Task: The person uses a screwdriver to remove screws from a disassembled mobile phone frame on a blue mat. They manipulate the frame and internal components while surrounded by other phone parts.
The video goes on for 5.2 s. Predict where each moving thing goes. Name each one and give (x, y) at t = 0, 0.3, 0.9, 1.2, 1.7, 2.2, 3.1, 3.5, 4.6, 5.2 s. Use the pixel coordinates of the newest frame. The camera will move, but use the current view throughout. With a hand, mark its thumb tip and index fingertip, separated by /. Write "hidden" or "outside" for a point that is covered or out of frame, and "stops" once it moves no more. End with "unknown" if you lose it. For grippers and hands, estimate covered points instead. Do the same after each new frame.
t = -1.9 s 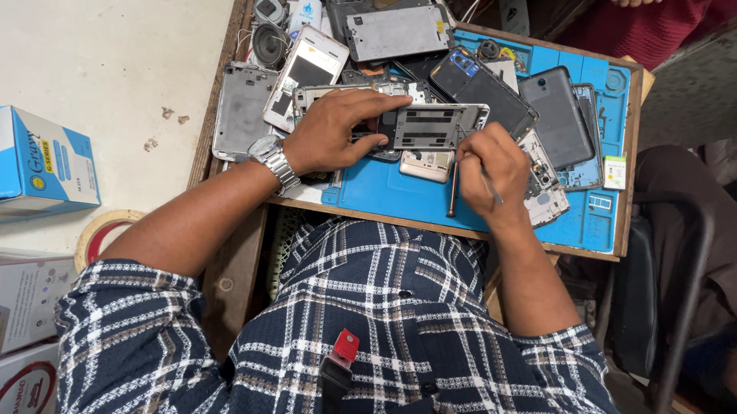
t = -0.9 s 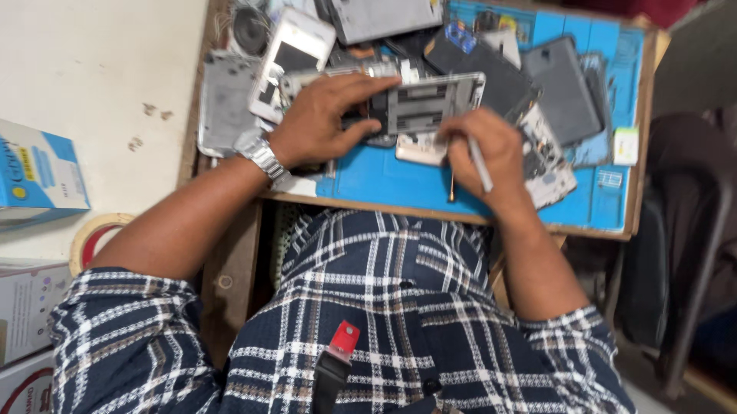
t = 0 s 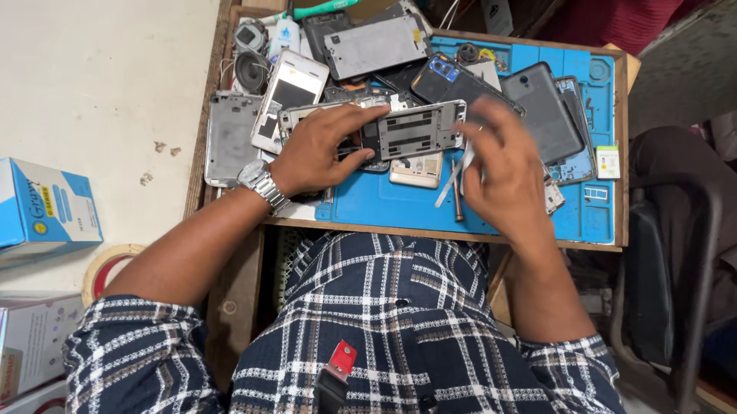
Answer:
silver phone frame with black strips: (415, 131) (412, 131) (412, 132) (413, 136) (412, 143) (414, 148) (419, 167) (418, 167) (409, 171) (406, 172)
rose-gold precision screwdriver: (456, 191) (439, 171) (430, 179) (437, 192) (438, 185) (443, 156) (394, 161) (382, 149) (368, 147) (363, 154)
small black phone speaker cover: (370, 138) (369, 138) (369, 140) (371, 144) (374, 158) (377, 160) (380, 171) stops
left hand: (369, 156)/(385, 107) (368, 156)/(384, 106) (371, 157)/(384, 108) (369, 161)/(379, 117) (376, 184)/(377, 128) (375, 182)/(367, 139) (384, 188)/(386, 133) (380, 186)/(373, 162) stops
right hand: (474, 161)/(457, 129) (453, 219)/(430, 212) (454, 200)/(445, 189) (461, 211)/(467, 195) (475, 201)/(473, 190) (495, 160)/(496, 147) (438, 156)/(468, 142) (422, 146)/(447, 133) (396, 148)/(420, 126) (398, 157)/(415, 136)

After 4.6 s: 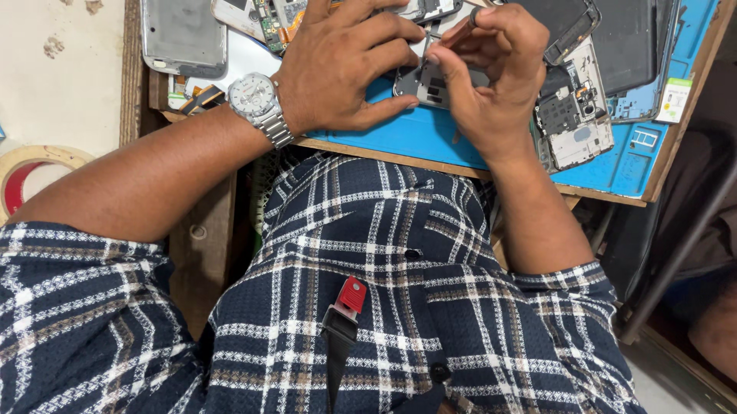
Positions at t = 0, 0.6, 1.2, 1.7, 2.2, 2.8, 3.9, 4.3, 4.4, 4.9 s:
silver phone frame with black strips: (440, 83) (436, 83) (438, 81) (454, 75) (455, 73) (447, 78) (458, 75) stops
rose-gold precision screwdriver: (455, 34) (451, 46) (447, 40) (442, 43) (432, 45) (448, 34) (444, 37) (443, 37) (442, 39) (439, 43)
left hand: (401, 101)/(395, 65) (400, 98)/(397, 61) (409, 99)/(404, 53) stops
right hand: (433, 47)/(484, 15) (434, 61)/(476, 31) (436, 49)/(477, 23) (428, 57)/(468, 24) (427, 61)/(463, 35) (434, 51)/(478, 11) (428, 55)/(474, 15) (427, 54)/(472, 15) (429, 55)/(470, 18) (427, 58)/(467, 20)

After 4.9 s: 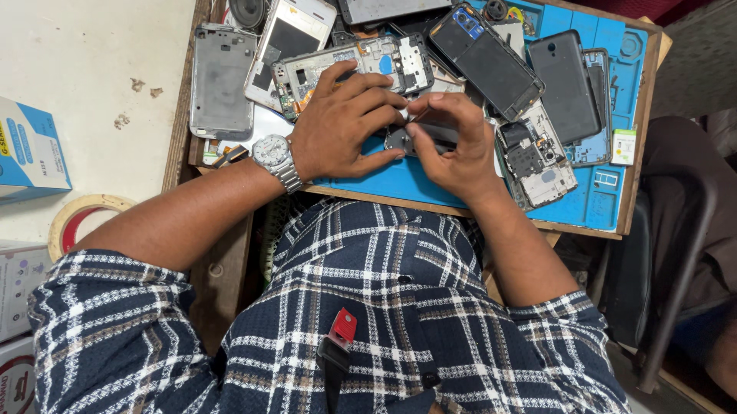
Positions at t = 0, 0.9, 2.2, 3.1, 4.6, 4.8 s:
rose-gold precision screwdriver: (419, 114) (431, 111) (436, 99) (438, 104) (427, 123) (424, 125)
left hand: (400, 155)/(396, 118) (404, 154)/(393, 123) (394, 138)/(394, 127) (391, 137)/(390, 130) stops
right hand: (412, 125)/(437, 97) (423, 121)/(456, 93) (428, 111)/(465, 83) (428, 111)/(464, 87) (424, 129)/(452, 108) (422, 130)/(448, 110)

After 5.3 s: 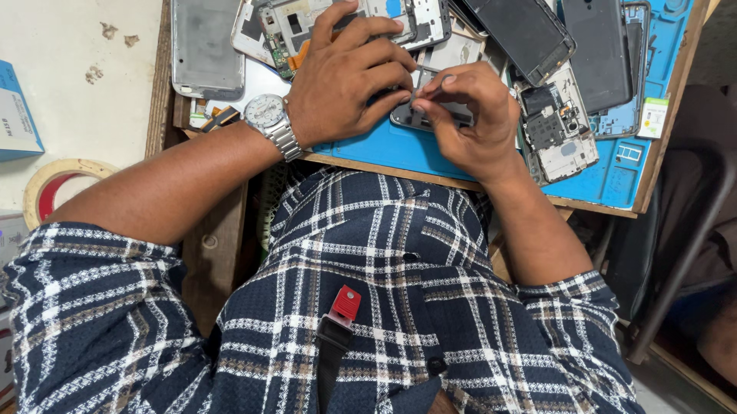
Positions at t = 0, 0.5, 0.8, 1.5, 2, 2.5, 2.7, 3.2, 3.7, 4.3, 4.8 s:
rose-gold precision screwdriver: (430, 94) (429, 94) (431, 92) (432, 88) (427, 96) (427, 98) (435, 90) (445, 90) (463, 81) (462, 85) (461, 88)
right hand: (420, 101)/(450, 79) (421, 103)/(446, 84) (424, 99)/(451, 79) (426, 96)/(456, 74) (430, 107)/(457, 83) (426, 107)/(456, 86) (433, 100)/(460, 75) (443, 95)/(481, 73) (455, 86)/(503, 68) (457, 88)/(510, 78) (448, 97)/(494, 77)

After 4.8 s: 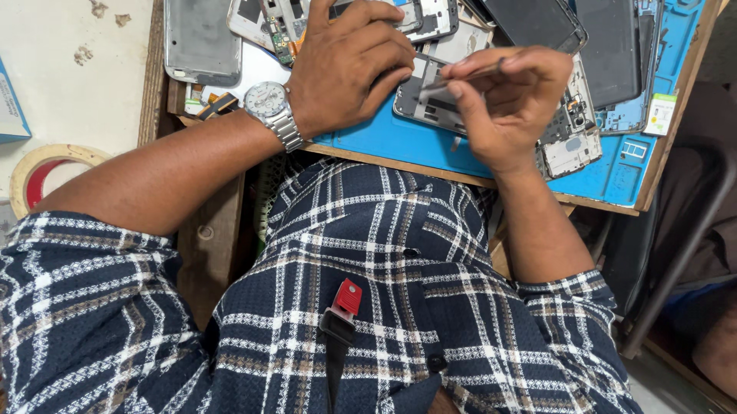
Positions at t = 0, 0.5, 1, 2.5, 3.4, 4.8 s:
rose-gold precision screwdriver: (469, 76) (464, 81) (482, 67) (464, 95) (448, 105) (467, 104)
left hand: (396, 73)/(399, 66) (395, 74)/(395, 68) (394, 86)/(394, 81) (391, 84)/(390, 74) (390, 81)/(394, 67) (389, 74)/(394, 55)
right hand: (454, 85)/(504, 66) (458, 85)/(491, 61) (476, 65)/(522, 55) (471, 86)/(487, 91) (442, 104)/(454, 104) (462, 96)/(455, 88)

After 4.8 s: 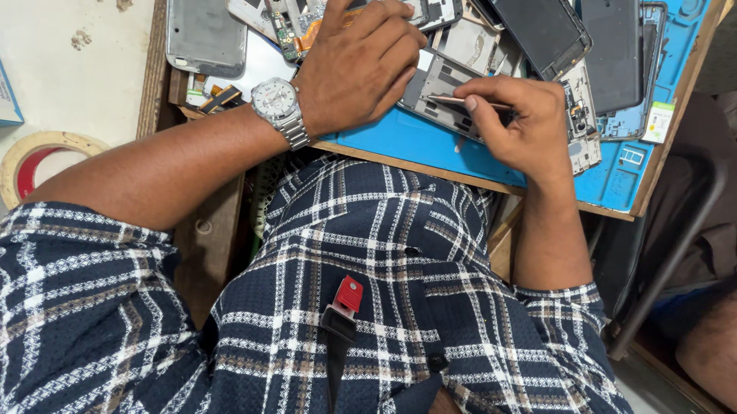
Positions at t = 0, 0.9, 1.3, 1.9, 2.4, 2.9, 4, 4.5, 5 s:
silver phone frame with black strips: (458, 99) (458, 104) (461, 100) (459, 96) (469, 99) (455, 109) (442, 126) stops
rose-gold precision screwdriver: (477, 102) (460, 89) (463, 84) (486, 53) (513, 48) (466, 42) (517, 54) (452, 80) (450, 77)
small black phone speaker cover: (415, 87) (417, 83) (435, 45) (430, 52) (433, 65) (434, 71) (438, 62) (437, 52) (438, 50)
left hand: (399, 68)/(405, 49) (404, 83)/(402, 81) (402, 87)/(406, 79) (397, 78)/(399, 68) (392, 74)/(397, 61) (395, 79)/(394, 68) (410, 80)/(406, 77) (407, 75)/(398, 75) (408, 77)/(399, 74)
right hand: (472, 94)/(465, 86) (467, 87)/(453, 77) (461, 104)/(462, 86) (449, 136)/(474, 54) (478, 94)/(499, 45) (457, 77)/(449, 41) (498, 71)/(500, 61) (450, 96)/(448, 91) (460, 95)/(450, 87)

